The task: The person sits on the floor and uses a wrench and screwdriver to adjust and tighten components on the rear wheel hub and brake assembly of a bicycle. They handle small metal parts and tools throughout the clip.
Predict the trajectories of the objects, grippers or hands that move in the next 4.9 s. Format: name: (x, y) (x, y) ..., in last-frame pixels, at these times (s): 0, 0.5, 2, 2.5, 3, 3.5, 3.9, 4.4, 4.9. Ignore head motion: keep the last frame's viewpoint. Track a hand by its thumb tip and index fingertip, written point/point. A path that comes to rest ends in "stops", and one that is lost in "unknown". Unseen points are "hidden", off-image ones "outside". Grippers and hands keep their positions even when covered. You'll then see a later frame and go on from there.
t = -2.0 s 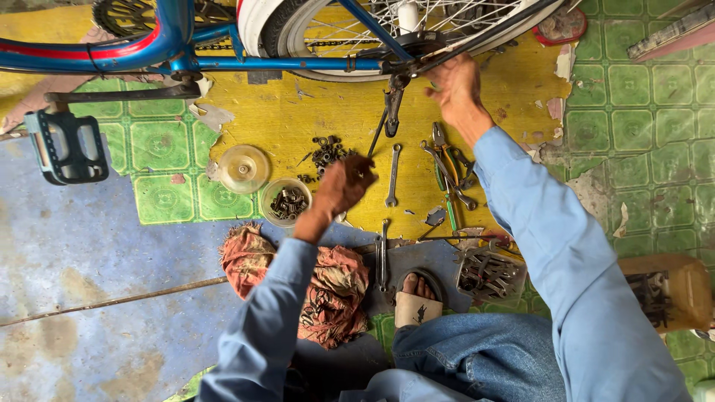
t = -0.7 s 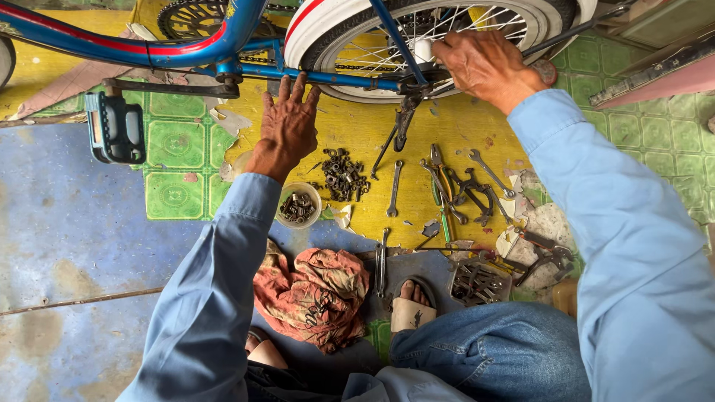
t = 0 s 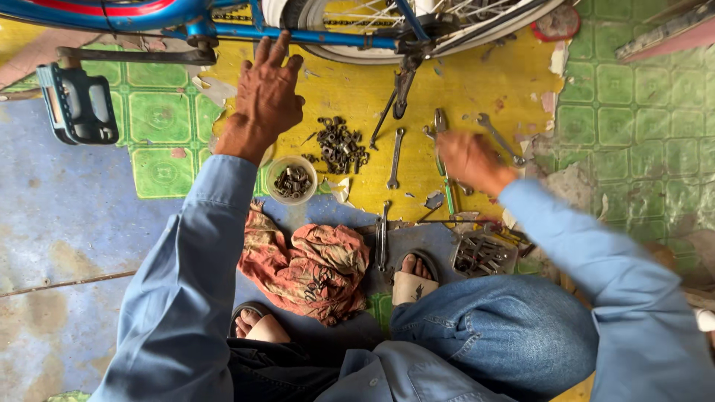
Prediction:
green-handled screwdriver: (451, 205) (450, 192) outside outside outside outside outside outside outside
left hand: (298, 101)/(297, 57) (297, 100)/(292, 78) outside (442, 1)/outside (441, 5)/outside outside outside outside outside
right hand: (445, 152)/(442, 149) (442, 193)/(454, 192) outside outside outside outside outside outside outside

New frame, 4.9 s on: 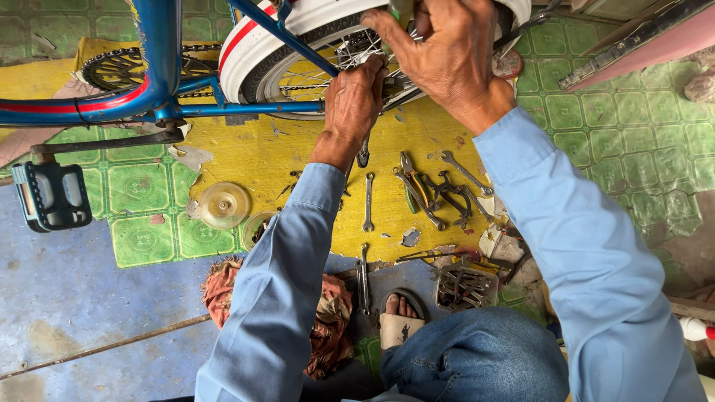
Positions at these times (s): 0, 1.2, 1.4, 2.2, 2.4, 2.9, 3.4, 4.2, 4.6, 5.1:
left hand: (385, 70)/(381, 69) (382, 76)/(383, 69) (371, 92)/(381, 69) (382, 85)/(379, 80) (388, 76)/(382, 69) (385, 72)/(382, 73) (384, 81)/(382, 71) (381, 76)/(384, 71) (381, 75)/(380, 74) (389, 67)/(385, 65)
right hand: (370, 19)/(402, 6) (380, 16)/(409, 14) (386, 17)/(413, 7) (384, 22)/(417, 24) (380, 22)/(418, 30) (398, 27)/outside (380, 21)/outside (383, 19)/outside (380, 20)/outside (397, 25)/outside

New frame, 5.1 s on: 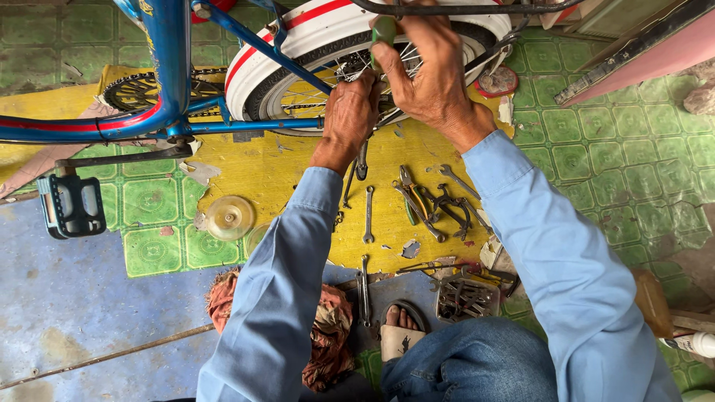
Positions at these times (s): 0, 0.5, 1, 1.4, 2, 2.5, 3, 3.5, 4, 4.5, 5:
green-handled screwdriver: (381, 42) (378, 43) (371, 47) (370, 45) (366, 40) (362, 55) (384, 62) (399, 225) (376, 227) stops
small metal bolt: hidden hidden hidden hidden hidden hidden hidden hidden hidden (394, 148) (376, 166)
left hand: (379, 84)/(375, 82) (381, 82)/(375, 82) (378, 85)/(372, 80) (376, 86)/(369, 88) (377, 83)/(370, 87) (375, 96)/(372, 90) (374, 99)/(374, 86) (374, 91)/(369, 77) (378, 86)/(373, 72) (393, 145)/(388, 156) (373, 173)/(374, 167)
right hand: (377, 45)/(391, 20) (376, 46)/(386, 18) (370, 43)/(380, 20) (359, 54)/(380, 16) (360, 47)/(377, 19) (350, 65)/(366, 32) (391, 68)/(388, 33) (391, 200)/(396, 192) (388, 185)/(392, 179) (405, 151)/(403, 147) (380, 172)/(378, 166)

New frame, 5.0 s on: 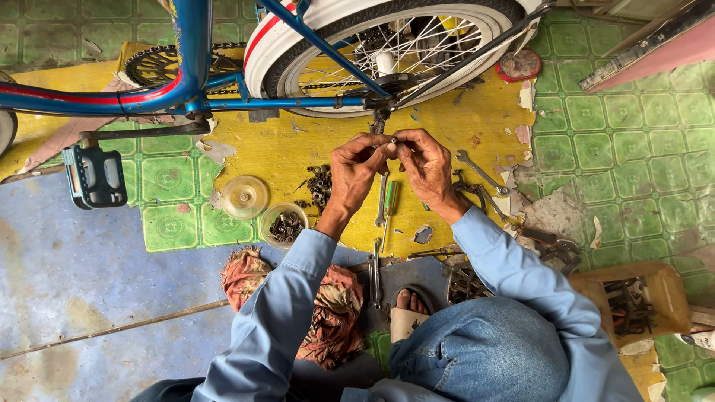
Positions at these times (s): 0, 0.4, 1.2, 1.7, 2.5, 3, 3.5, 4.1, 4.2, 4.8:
red patterned rag: (316, 306) (316, 306) (316, 306) (316, 306) (316, 306) (316, 306) (316, 306) (291, 305) (289, 306) (282, 300)
small metal bolt: (393, 141) (391, 145) (376, 163) (374, 173) hidden hidden hidden hidden hidden hidden
left hand: (391, 148)/(392, 143) (387, 151)/(388, 149) (372, 160)/(376, 159) (366, 172)/(369, 172) (363, 207)/(361, 212) (347, 198)/(346, 200) (357, 216)/(348, 209) (318, 248)/(311, 250) (312, 250)/(308, 245) (285, 252)/(295, 274)
right hand: (398, 147)/(396, 141) (392, 152)/(391, 148) (380, 169)/(383, 165) (372, 179)/(373, 175) (387, 214)/(384, 211) (367, 239)/(368, 235) (350, 286)/(339, 255) (324, 246)/(315, 239) (320, 255)/(307, 236) (312, 265)/(302, 253)

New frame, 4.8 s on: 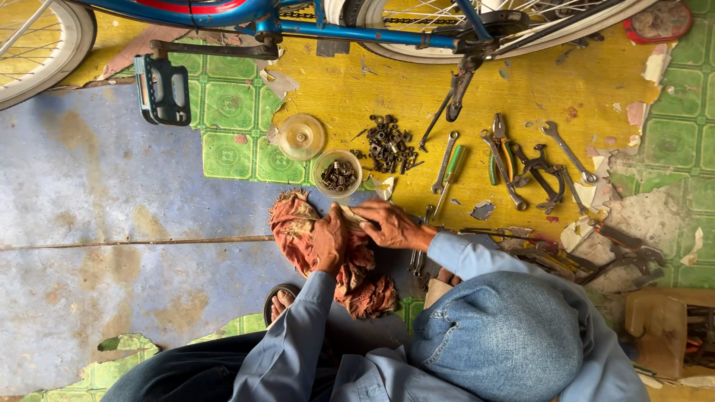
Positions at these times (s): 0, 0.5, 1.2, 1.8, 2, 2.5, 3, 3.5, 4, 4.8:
red patterned rag: (331, 252) (330, 244) (327, 242) (325, 239) (326, 236) (317, 241) stops
left hand: (335, 202)/(341, 225) (324, 183)/(319, 192) (308, 188)/(309, 194) (316, 178)/(315, 184) (320, 172)/(319, 179) (314, 167)/(296, 174) (318, 176)/(309, 182) (318, 174)/(298, 177) (326, 167)/(297, 164) (329, 169)/(307, 164)
right hand: (362, 221)/(353, 207) (374, 173)/(347, 149) (366, 151)/(358, 134) (356, 148)/(353, 140) (408, 99)/(407, 95) (499, 2)/outside (504, 4)/outside (509, 4)/(500, 1) (500, 10)/(510, 9) (495, 5)/(511, 6)

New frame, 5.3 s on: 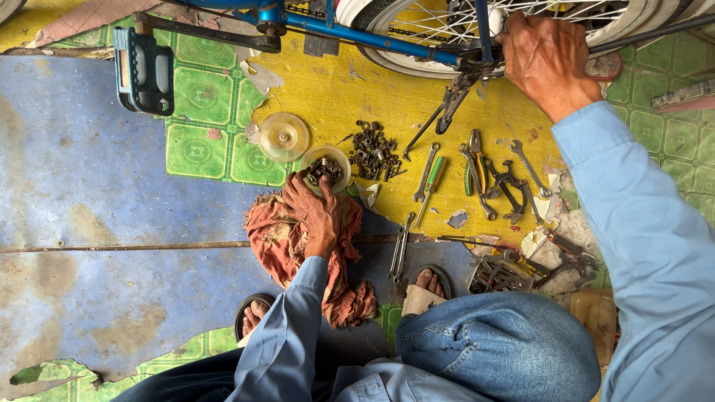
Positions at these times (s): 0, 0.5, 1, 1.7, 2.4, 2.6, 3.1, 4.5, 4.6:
right hand: (511, 36)/(520, 34) (514, 39)/(520, 37) (532, 34)/(530, 28) (525, 41)/(521, 39) (518, 39)/(528, 25) (514, 39)/(527, 29) (510, 34)/(522, 29) (566, 18)/(569, 20) (561, 30)/(554, 22)

